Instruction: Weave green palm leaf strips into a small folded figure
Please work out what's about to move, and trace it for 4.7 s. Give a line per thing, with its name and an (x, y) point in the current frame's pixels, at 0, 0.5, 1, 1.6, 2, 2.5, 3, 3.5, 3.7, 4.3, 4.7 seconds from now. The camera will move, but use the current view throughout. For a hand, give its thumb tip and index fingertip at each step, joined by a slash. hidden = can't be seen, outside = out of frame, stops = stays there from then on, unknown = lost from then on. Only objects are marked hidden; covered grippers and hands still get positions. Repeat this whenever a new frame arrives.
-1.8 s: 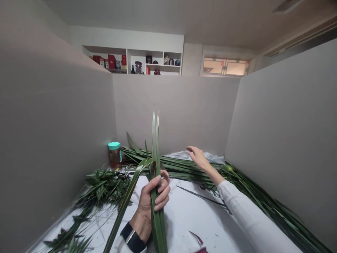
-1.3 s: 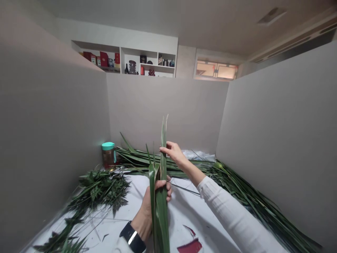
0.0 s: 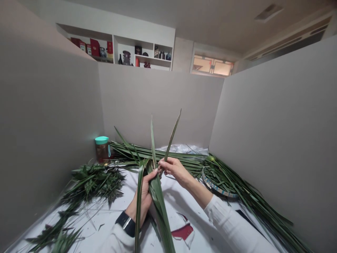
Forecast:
bunch of long green palm leaves: (156, 188) (162, 188) (160, 189) (167, 188) (167, 189) (168, 189) (167, 193) (170, 193) (170, 193) (168, 188) (167, 184)
left hand: (155, 167)/(158, 167) (160, 168)/(163, 168) (155, 168)/(158, 167) (165, 173)/(168, 175) (164, 172)/(168, 174) (166, 175)/(168, 178) (168, 176)/(169, 179) (170, 178)/(173, 179) (171, 178)/(172, 179) (170, 176)/(171, 177) (170, 174)/(170, 174)
right hand: (159, 160)/(158, 163) (165, 156)/(163, 157) (163, 195)/(164, 189) (170, 186)/(172, 185) (171, 186)/(172, 185) (172, 184)/(175, 188) (169, 187)/(171, 190) (169, 185)/(170, 188) (169, 185)/(169, 187) (168, 194)/(168, 183) (166, 197)/(164, 184)

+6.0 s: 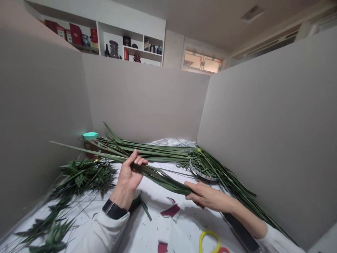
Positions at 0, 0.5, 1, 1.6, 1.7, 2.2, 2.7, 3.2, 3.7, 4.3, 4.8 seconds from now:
bunch of long green palm leaves: (145, 170) (158, 171) (170, 169) (228, 164) (232, 160) (230, 133) (221, 164) (222, 170) (209, 157) (212, 152) (210, 154)
left hand: (137, 149)/(137, 151) (136, 150)/(138, 154) (146, 152)/(149, 156) (160, 156)/(168, 156) (159, 156)/(166, 157) (159, 163)/(163, 164) (162, 167)/(164, 167) (164, 170)/(166, 170) (165, 170)/(167, 171) stops
right hand: (188, 196)/(190, 200) (186, 213)/(170, 182) (175, 191)/(166, 170) (209, 142)/(206, 141) (214, 137)/(215, 135) (219, 127)/(222, 122) (206, 158)/(207, 154) (206, 161)/(207, 156) (193, 150)/(192, 144) (202, 144)/(203, 140) (198, 149)/(199, 146)

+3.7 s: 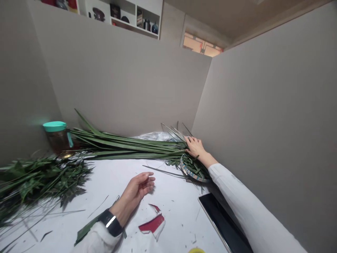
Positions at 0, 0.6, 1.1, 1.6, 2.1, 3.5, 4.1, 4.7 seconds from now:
bunch of long green palm leaves: (203, 156) (207, 150) (204, 152) (208, 157) (210, 156) (218, 168) stops
small folded palm leaf figure: (87, 229) (87, 229) (87, 229) (87, 229) (87, 229) outside (122, 247) (128, 245)
left hand: (150, 172)/(152, 173) (150, 173)/(152, 174) (151, 173)/(153, 175) (151, 173)/(153, 174) (174, 190)/(178, 192) (125, 229)/(124, 226) (137, 226)/(137, 220) (139, 225)/(139, 232)
right hand: (185, 147)/(185, 140) (195, 140)/(197, 135) (191, 145)/(192, 141) (192, 147)/(192, 142) (197, 148)/(198, 144) (127, 252)/outside (136, 225)/(138, 217) (142, 216)/(142, 226)

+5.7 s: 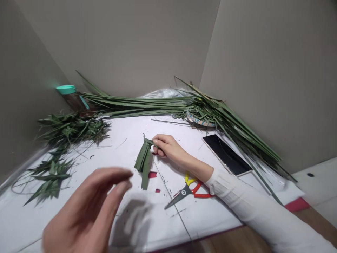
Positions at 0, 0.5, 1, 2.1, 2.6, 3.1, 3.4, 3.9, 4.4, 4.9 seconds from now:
small folded palm leaf figure: (145, 155) (146, 156) (141, 154) (131, 151) (133, 155) (133, 153) (133, 153) (131, 155) (126, 154) (126, 156)
right hand: (153, 141)/(152, 146) (153, 141)/(153, 147) (152, 137)/(150, 144) (145, 143)/(145, 154) (146, 145)/(150, 153) (144, 152)/(147, 160) (144, 150)/(145, 158) (144, 154)/(141, 165) (145, 145)/(143, 160) (143, 156)/(141, 161)

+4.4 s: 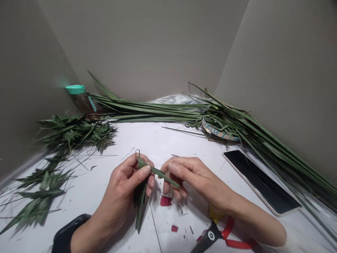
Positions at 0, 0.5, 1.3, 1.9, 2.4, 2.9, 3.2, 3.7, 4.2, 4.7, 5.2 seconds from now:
small folded palm leaf figure: (142, 179) (141, 180) (145, 179) (143, 176) (139, 179) (142, 180) (144, 181) (143, 181) (140, 184) (144, 189) (148, 193)
long thin wire: hidden hidden hidden hidden hidden hidden hidden hidden hidden (268, 175) (229, 186)
left hand: (152, 165)/(151, 171) (154, 165)/(152, 170) (155, 160)/(152, 166) (152, 161)/(151, 165) (149, 162)/(143, 166) (152, 163)/(148, 169) (154, 164)/(150, 171) (153, 164)/(150, 170) (154, 164)/(150, 169) (157, 171)/(156, 177) (160, 186)/(159, 183)
right hand: (166, 164)/(162, 186) (160, 178)/(156, 184) (164, 169)/(166, 184) (175, 151)/(174, 157) outside unknown

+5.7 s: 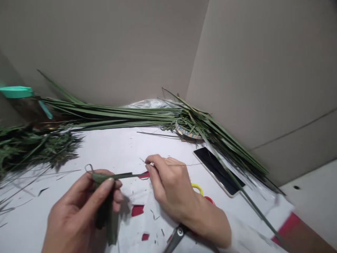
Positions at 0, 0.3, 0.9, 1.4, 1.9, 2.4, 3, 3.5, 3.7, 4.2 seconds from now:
small folded palm leaf figure: (105, 197) (103, 193) (105, 193) (107, 193) (107, 197) (108, 197) (113, 195) (117, 189) (118, 187) (119, 186)
long thin wire: (253, 149) (250, 142) stops
single long narrow palm leaf: (240, 188) (240, 188) (240, 176) (234, 151) (234, 150) hidden hidden hidden hidden hidden
left hand: (117, 183)/(111, 177) (117, 177)/(114, 174) (121, 180)/(115, 175) (123, 177)/(118, 180) (122, 174)/(119, 182) (122, 174)/(120, 181) (127, 177)/(120, 188) (128, 175)/(127, 182) (128, 178)/(129, 183) (129, 178)/(125, 180)
right hand: (152, 166)/(146, 166) (178, 176)/(169, 168) (250, 186)/(248, 189) (223, 156)/(226, 153) (232, 161)/(234, 164) (135, 184)/(130, 178) (129, 180)/(127, 193) (132, 172)/(135, 185) (133, 168)/(136, 182) (128, 174)/(128, 192)

